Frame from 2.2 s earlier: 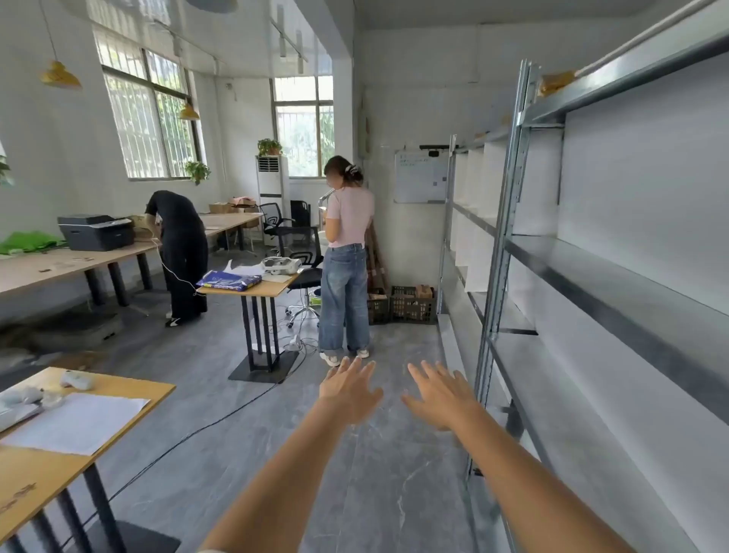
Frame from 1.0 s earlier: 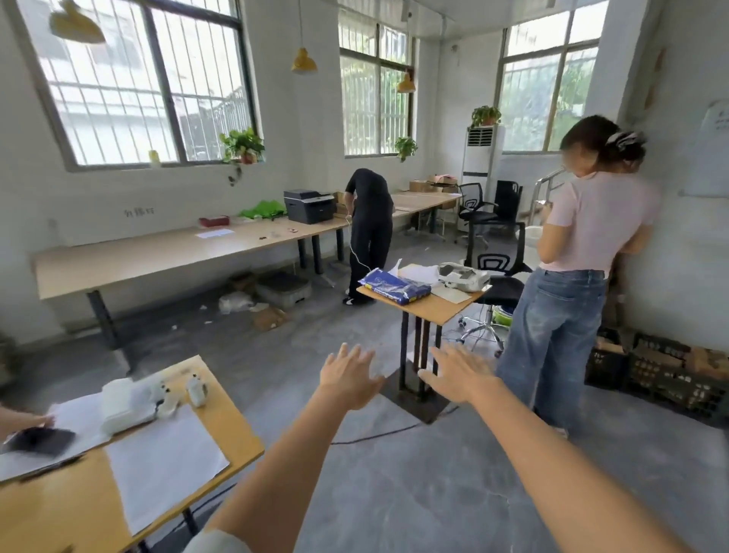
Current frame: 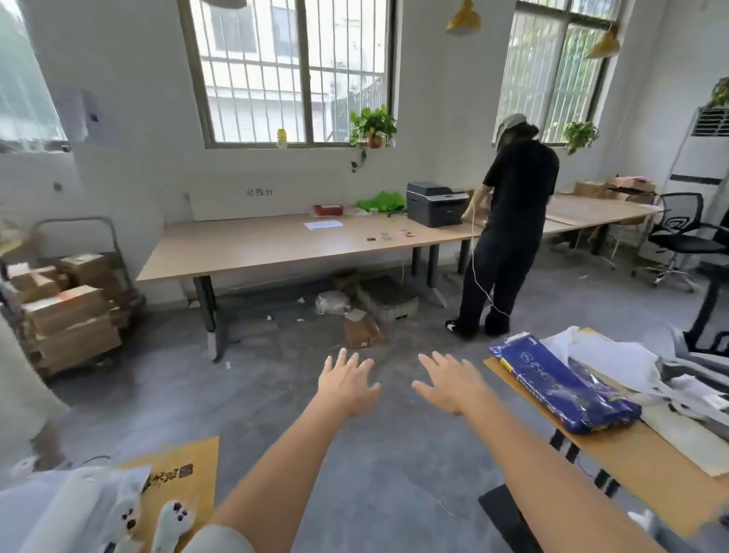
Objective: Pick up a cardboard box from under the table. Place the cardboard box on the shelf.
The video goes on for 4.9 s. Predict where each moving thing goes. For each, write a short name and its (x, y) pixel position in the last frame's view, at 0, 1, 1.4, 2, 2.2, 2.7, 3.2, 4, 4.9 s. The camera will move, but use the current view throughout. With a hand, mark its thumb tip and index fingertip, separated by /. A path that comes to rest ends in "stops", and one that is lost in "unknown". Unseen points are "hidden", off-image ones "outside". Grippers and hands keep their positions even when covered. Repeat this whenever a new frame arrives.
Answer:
wide cardboard box with pink note: (357, 333) (357, 333) (357, 333) (357, 333) (357, 333) (357, 333) (356, 333) (329, 288) (245, 276)
left hand: (377, 380)/(370, 356) (379, 245)/(372, 240) (371, 234)/(366, 231) (357, 236)/(351, 235) (352, 250)/(348, 250) (353, 309)/(348, 308) (352, 327)/(346, 330) (323, 280)/(316, 287) (242, 266)/(232, 276)
right hand: (414, 379)/(421, 350) (396, 248)/(398, 241) (384, 233)/(386, 228) (367, 236)/(365, 233) (362, 248)/(361, 246) (363, 308)/(363, 305) (359, 325)/(364, 324) (335, 275)/(335, 279) (250, 250)/(239, 261)

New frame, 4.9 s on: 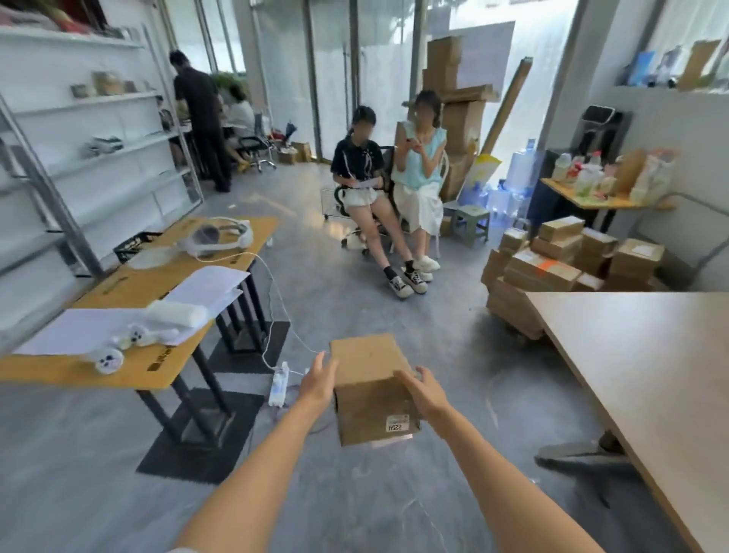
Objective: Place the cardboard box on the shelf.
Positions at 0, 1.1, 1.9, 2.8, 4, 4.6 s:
wide cardboard box with pink note: (372, 387) outside outside outside outside outside
left hand: (335, 360)/(324, 352) outside outside outside outside outside
right hand: (390, 370)/(409, 368) outside outside outside outside outside

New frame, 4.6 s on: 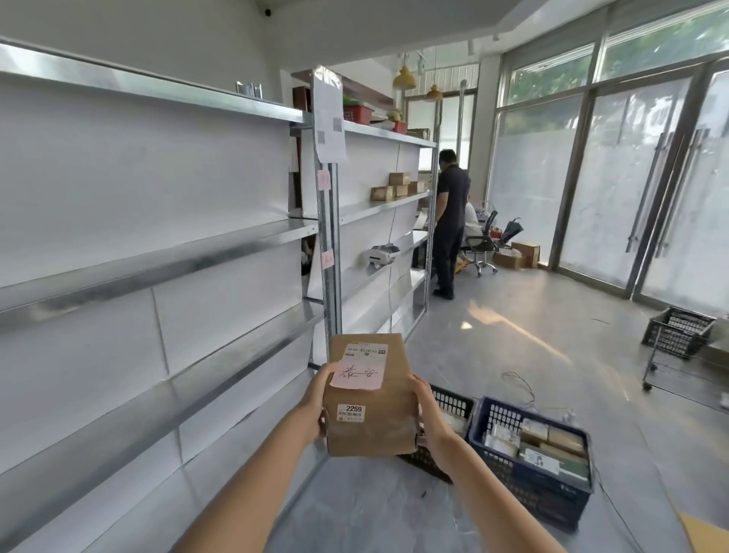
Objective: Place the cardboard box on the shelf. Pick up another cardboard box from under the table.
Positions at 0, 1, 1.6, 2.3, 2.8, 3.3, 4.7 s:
wide cardboard box with pink note: (370, 395) (394, 289) (343, 291) (297, 296) (297, 297) (299, 295) hidden
left hand: (339, 365)/(357, 383) (379, 274)/(378, 288) (315, 282)/(314, 296) (279, 299)/(282, 309) (286, 308)/(281, 309) (288, 304)/(278, 310) (192, 541)/outside
right hand: (407, 379)/(401, 378) (409, 282)/(409, 285) (357, 274)/(352, 280) (309, 285)/(306, 291) (308, 292)/(302, 290) (314, 292)/(312, 287) (188, 484)/(121, 507)

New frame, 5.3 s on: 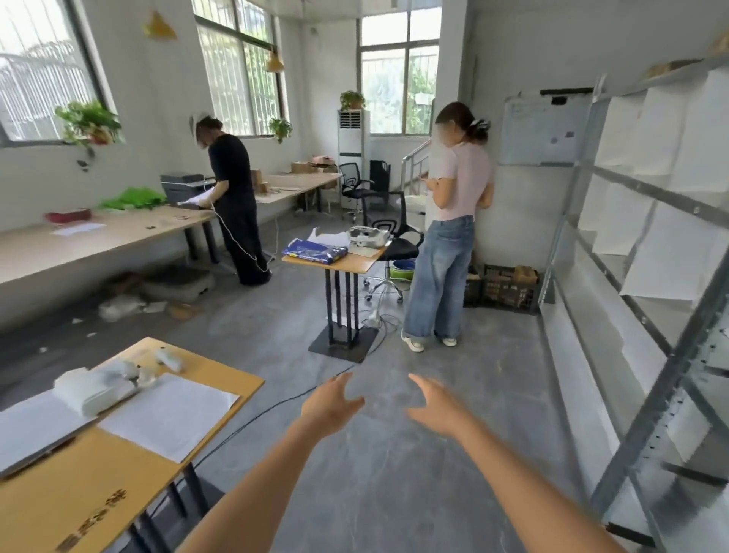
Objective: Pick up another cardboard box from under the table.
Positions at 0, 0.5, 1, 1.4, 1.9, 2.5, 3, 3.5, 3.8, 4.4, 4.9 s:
narrow taped cardboard box with pink note: (180, 310) (180, 310) (180, 310) (180, 310) (180, 310) (180, 310) (180, 310) (180, 310) (180, 310) (185, 309) (173, 287)
left hand: (363, 398)/(350, 371) (320, 301)/(312, 291) (280, 256)/(270, 252) (247, 235)/(236, 234) (213, 225)/(203, 224) (195, 216)/(187, 216) (177, 227)/(170, 228) (175, 262)/(168, 265) (182, 294)/(175, 297) (185, 306)/(179, 311) (174, 283)/(171, 288)
right hand: (402, 411)/(411, 375) (338, 300)/(342, 285) (297, 258)/(298, 248) (258, 239)/(257, 232) (225, 225)/(224, 220) (203, 216)/(202, 214) (187, 223)/(187, 223) (180, 258)/(179, 259) (186, 289)/(186, 288) (185, 304)/(185, 306) (177, 281)/(178, 284)

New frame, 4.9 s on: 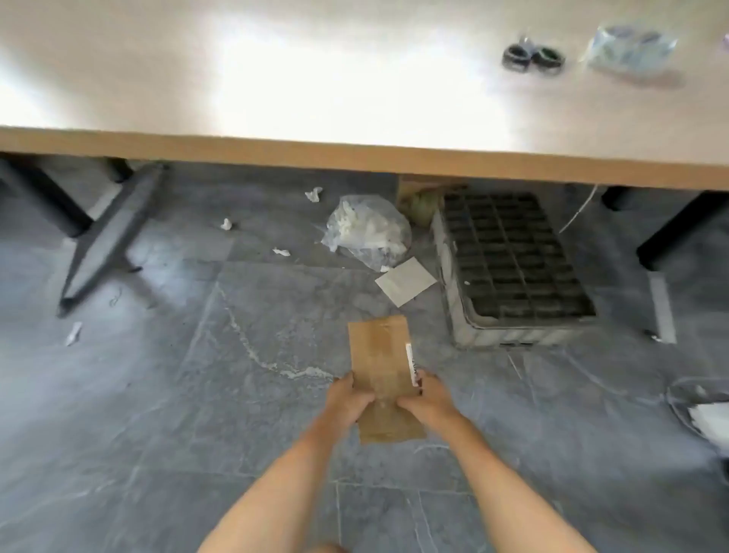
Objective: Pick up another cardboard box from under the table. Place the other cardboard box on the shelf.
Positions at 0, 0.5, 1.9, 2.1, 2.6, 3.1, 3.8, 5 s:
narrow taped cardboard box with pink note: (385, 379) outside hidden hidden hidden hidden hidden hidden
left hand: (381, 395)/(372, 383) outside unknown
right hand: (392, 401)/(404, 387) outside unknown

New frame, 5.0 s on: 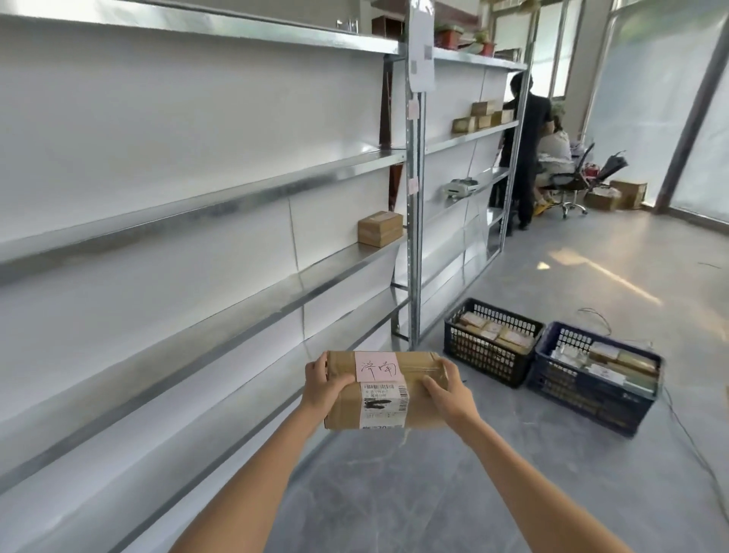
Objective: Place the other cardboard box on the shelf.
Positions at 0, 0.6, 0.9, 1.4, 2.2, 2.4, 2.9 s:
narrow taped cardboard box with pink note: (383, 390) (441, 272) (443, 232) (440, 195) (391, 140) (382, 141) (384, 143)
left hand: (359, 375)/(342, 360) (421, 266)/(416, 257) (428, 226)/(425, 219) (429, 189)/(412, 186) (387, 140)/(368, 134) (378, 146)/(363, 138) (381, 147)/(367, 141)
right hand: (424, 375)/(435, 356) (467, 266)/(472, 262) (463, 228)/(469, 226) (457, 191)/(459, 191) (404, 141)/(403, 130) (394, 141)/(393, 131) (396, 145)/(393, 133)

